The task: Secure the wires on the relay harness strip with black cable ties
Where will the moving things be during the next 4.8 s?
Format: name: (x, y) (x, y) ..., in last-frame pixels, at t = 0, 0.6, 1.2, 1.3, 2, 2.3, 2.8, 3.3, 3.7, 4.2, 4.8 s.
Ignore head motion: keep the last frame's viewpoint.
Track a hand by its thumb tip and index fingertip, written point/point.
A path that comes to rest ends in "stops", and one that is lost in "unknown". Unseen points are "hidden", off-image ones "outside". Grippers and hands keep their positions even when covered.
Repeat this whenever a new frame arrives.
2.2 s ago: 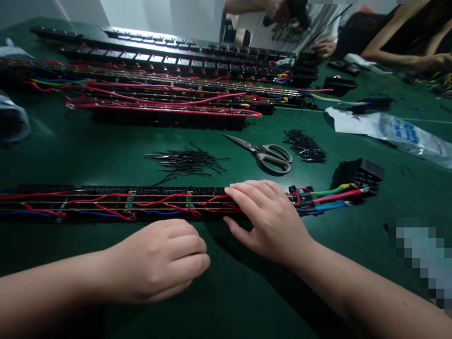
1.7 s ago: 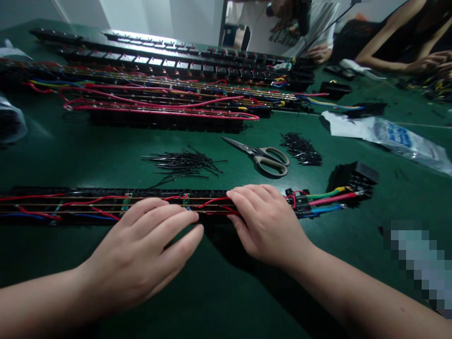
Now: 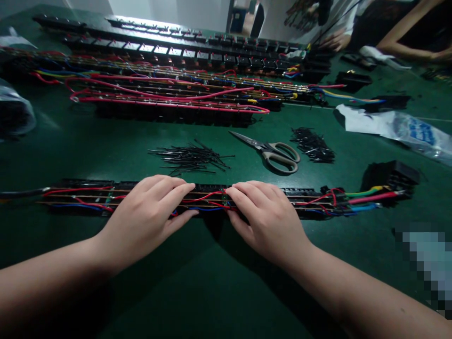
black relay harness strip with wires: (199, 199) (215, 203) (215, 202) (215, 203) (233, 202) (244, 202) (246, 203) stops
black cable tie: hidden hidden hidden hidden hidden hidden hidden hidden hidden (178, 176) (209, 200)
left hand: (192, 208)/(195, 187) (188, 209)/(187, 189) (186, 209)/(188, 186) (187, 208)/(188, 187) (190, 208)/(188, 186) (190, 209)/(188, 187) (190, 208)/(192, 188) (172, 178)/(171, 173) (179, 173)/(174, 175) (178, 173)/(176, 175) (204, 198)/(204, 199)
right hand: (230, 205)/(226, 193) (231, 210)/(226, 188) (244, 209)/(230, 189) (245, 208)/(232, 189) (241, 207)/(236, 192) (242, 211)/(234, 185) (232, 207)/(233, 192) (238, 206)/(235, 192) (236, 207)/(233, 190) (236, 206)/(233, 191) (236, 210)/(232, 191)

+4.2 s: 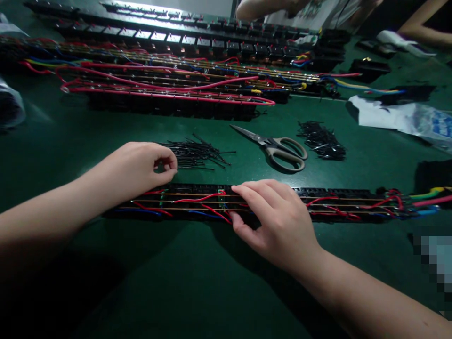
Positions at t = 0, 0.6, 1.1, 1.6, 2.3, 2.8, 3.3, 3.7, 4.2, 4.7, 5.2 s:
black relay harness strip with wires: (250, 202) (250, 205) (249, 205) (249, 205) (242, 209) (239, 214) stops
black cable tie: (174, 172) (205, 201) (221, 217) (224, 220) (254, 231) (238, 230) (226, 231) (222, 232) (219, 229) (218, 225) (220, 216)
left hand: (174, 170)/(172, 172) (199, 198)/(199, 199) (213, 215)/(221, 212) (215, 214)/(212, 222) (201, 212)/(207, 199) (200, 217)/(206, 205) (201, 222)/(204, 206) (203, 222)/(204, 207) (203, 223)/(206, 204) (205, 223)/(209, 203) (207, 223)/(210, 206)
right hand: (236, 207)/(233, 190) (235, 211)/(232, 190) (223, 221)/(219, 225) (230, 224)/(229, 226) (259, 235)/(260, 248) (244, 237)/(246, 243) (235, 241)/(232, 243) (230, 250)/(230, 251) (226, 244)/(224, 244) (228, 231)/(222, 232) (232, 219)/(226, 219)

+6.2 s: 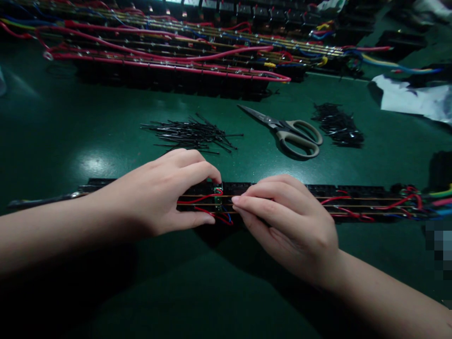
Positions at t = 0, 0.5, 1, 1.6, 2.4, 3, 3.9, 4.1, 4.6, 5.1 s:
left hand: (210, 210)/(218, 186) (206, 187)/(214, 184) (203, 179)/(215, 182) (203, 182)/(215, 184) (206, 189)/(213, 182) (208, 190)/(213, 180) (205, 188)/(214, 196) stops

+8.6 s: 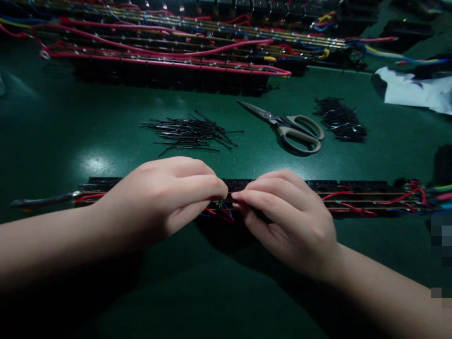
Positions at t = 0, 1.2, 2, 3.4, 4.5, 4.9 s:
left hand: (212, 191)/(219, 200) (214, 192)/(223, 199) (220, 193)/(228, 198) (220, 190)/(223, 196) stops
right hand: (239, 202)/(233, 197) (237, 201)/(230, 201) (236, 198)/(232, 206) (243, 199)/(238, 212) (231, 208)/(231, 204) (235, 204)/(232, 205)

